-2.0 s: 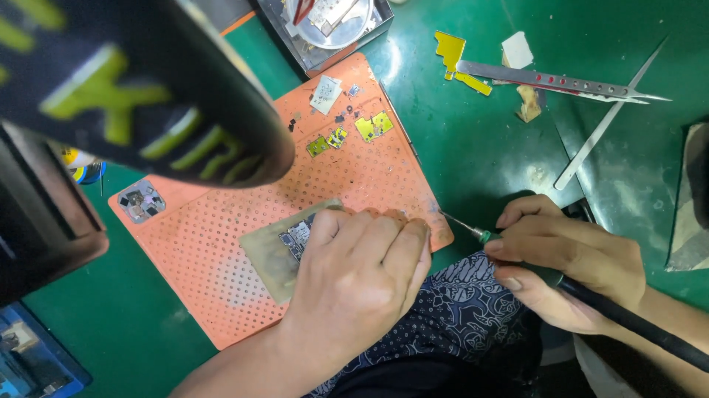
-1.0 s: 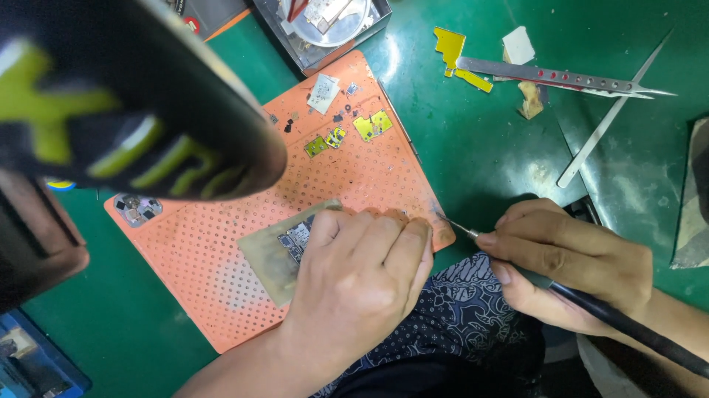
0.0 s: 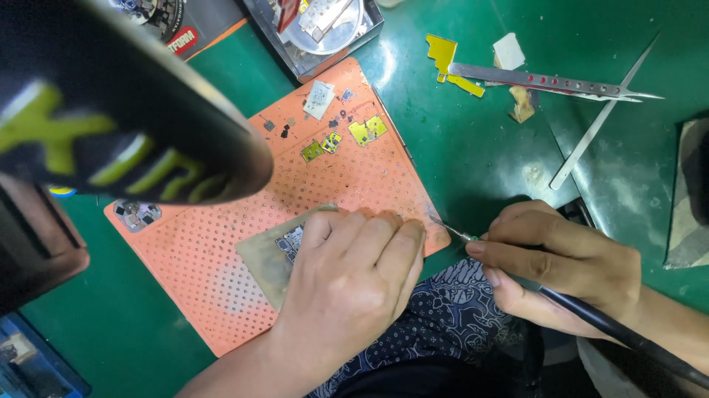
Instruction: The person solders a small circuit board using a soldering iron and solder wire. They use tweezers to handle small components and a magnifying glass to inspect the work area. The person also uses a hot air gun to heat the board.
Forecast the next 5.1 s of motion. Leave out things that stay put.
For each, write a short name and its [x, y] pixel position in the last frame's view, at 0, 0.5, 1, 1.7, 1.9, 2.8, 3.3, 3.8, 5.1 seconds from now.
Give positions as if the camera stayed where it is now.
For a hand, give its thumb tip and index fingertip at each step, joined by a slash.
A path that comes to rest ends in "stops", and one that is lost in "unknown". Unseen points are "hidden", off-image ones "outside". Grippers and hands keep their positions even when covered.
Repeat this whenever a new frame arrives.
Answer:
right hand: [484, 275]/[474, 251] [485, 277]/[476, 250] [485, 274]/[475, 253] [498, 277]/[485, 250] [497, 273]/[485, 251] [496, 274]/[484, 251] [495, 274]/[481, 254] [490, 276]/[478, 252] [493, 277]/[489, 243]

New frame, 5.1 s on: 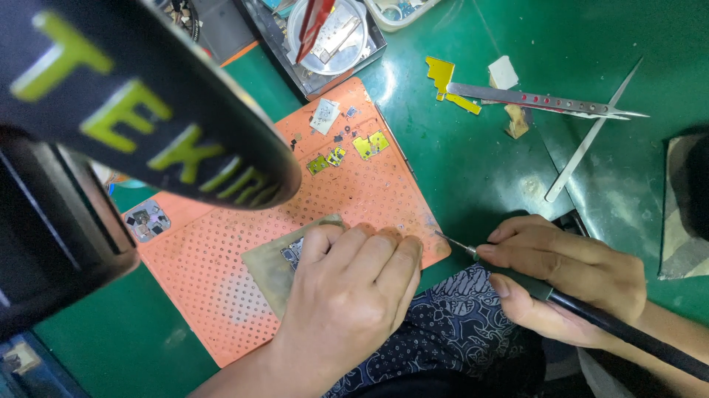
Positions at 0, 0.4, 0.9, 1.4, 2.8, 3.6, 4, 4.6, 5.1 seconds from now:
soldering iron with green grip: [556, 296] [528, 313] [543, 312] [542, 315] [366, 340] [437, 310] [368, 341] [372, 364] [343, 322]
small black circuit board: [292, 254] [292, 254] [292, 254] [292, 254] [292, 254] [292, 254] [292, 254] [292, 254] [293, 287]
left hand: [419, 245]/[409, 252] [418, 242]/[408, 250] [412, 246]/[401, 258] [242, 312]/[237, 318] [254, 314]/[230, 345] [251, 314]/[229, 346] [253, 310]/[235, 341] stops
right hand: [492, 287]/[487, 254] [482, 299]/[477, 277] [481, 297]/[485, 278] [512, 308]/[491, 271] [325, 340]/[333, 310] [440, 328]/[420, 281] [367, 356]/[342, 303] [346, 355]/[335, 325] [313, 328]/[313, 294]

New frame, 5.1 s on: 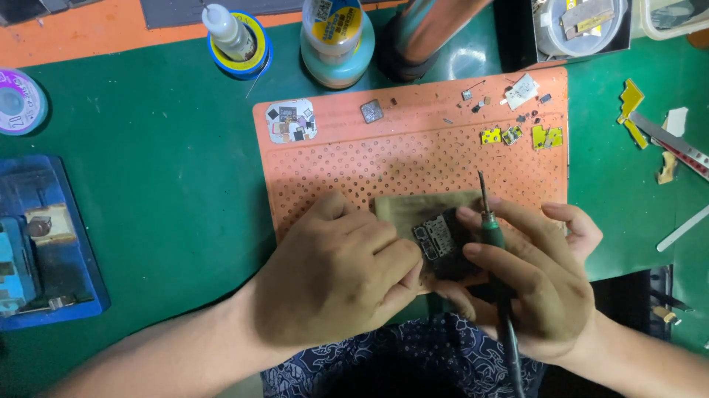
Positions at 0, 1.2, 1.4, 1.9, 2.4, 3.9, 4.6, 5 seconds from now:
soldering iron with green grip: [502, 293] [549, 358] [565, 350] [570, 322] [558, 318] [556, 314] stops
right hand: [441, 292]/[475, 255] [489, 323]/[486, 303] [511, 326]/[504, 305] [497, 306]/[508, 281] [491, 304]/[499, 279] [489, 301]/[497, 276] stops

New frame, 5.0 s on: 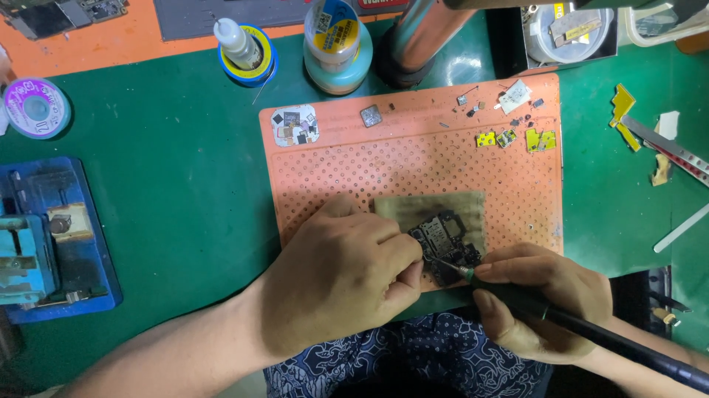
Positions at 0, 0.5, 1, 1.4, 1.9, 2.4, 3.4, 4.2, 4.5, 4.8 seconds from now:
soldering iron with green grip: [543, 312] [543, 312] [546, 312] [544, 312] [544, 312] [545, 312] [544, 312] [561, 314] stops
right hand: [480, 300]/[489, 274] [478, 301]/[489, 275] [483, 298]/[491, 273] [480, 299]/[489, 273] [480, 300]/[489, 273] [482, 300]/[491, 273] [480, 299]/[489, 273] [497, 299]/[504, 276] stops

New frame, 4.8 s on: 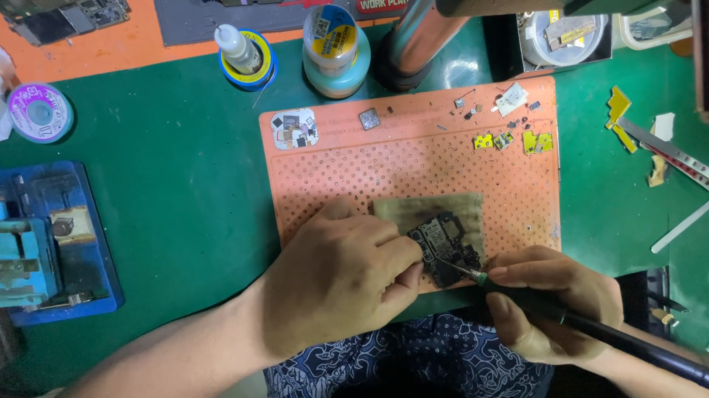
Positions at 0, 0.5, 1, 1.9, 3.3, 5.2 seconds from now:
soldering iron with green grip: [561, 315] outside [579, 355] [504, 276] [573, 328] hidden
small black circuit board: [443, 249] [455, 274] [459, 289] [445, 254] [477, 281] [502, 294]
cream magnifying loupe: hidden hidden hidden hidden [371, 291] [404, 283]
left hand: [410, 257]/[395, 276] [423, 293]/[416, 282] [421, 300]/[415, 275] [408, 241]/[395, 267] [405, 290]/[406, 269] [386, 281]/[407, 254]
right hand: [496, 300]/[504, 278] outside [525, 329]/[537, 293] [442, 300]/[471, 259] [529, 333]/[532, 286] outside

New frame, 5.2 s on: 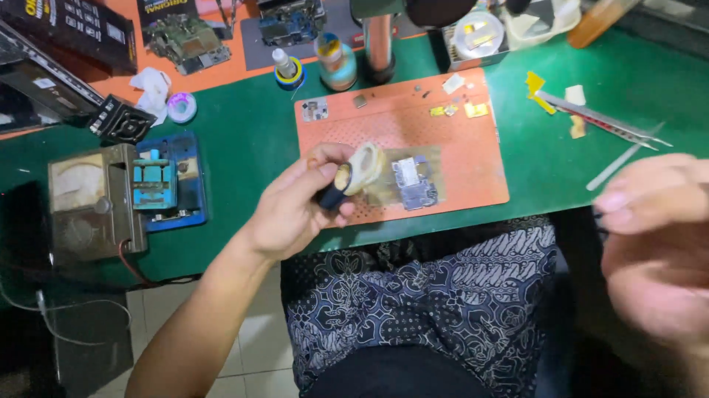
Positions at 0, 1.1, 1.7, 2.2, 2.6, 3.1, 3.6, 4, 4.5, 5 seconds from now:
soldering iron with green grip: hidden [450, 188] [448, 192] [447, 189] [444, 190] [474, 196] [476, 215] [492, 216] [468, 214] [480, 216]
small black circuit board: [414, 182] [405, 165] [399, 169] [398, 165] [396, 165] [389, 158] stops
cream magnifying loupe: [353, 174] [383, 175] [381, 180] [382, 181] [379, 179] [380, 182] [373, 176] [368, 166] [367, 170] [366, 172]
left hand: [340, 167]/[356, 159] [378, 185]/[375, 168] [376, 187]/[369, 172] [377, 188]/[373, 173] [374, 183]/[368, 175] [374, 186]/[368, 175] [370, 189]/[367, 163] [372, 179]/[366, 149] [366, 190]/[360, 156] [363, 194]/[356, 164]
right hand: [707, 275]/[649, 222] [420, 216]/[426, 182] [417, 216]/[422, 182] [418, 218]/[424, 178] [416, 216]/[421, 179] [450, 194]/[442, 194] [452, 216]/[455, 205] [465, 215]/[465, 203] [437, 213]/[437, 201] [450, 217]/[453, 206]

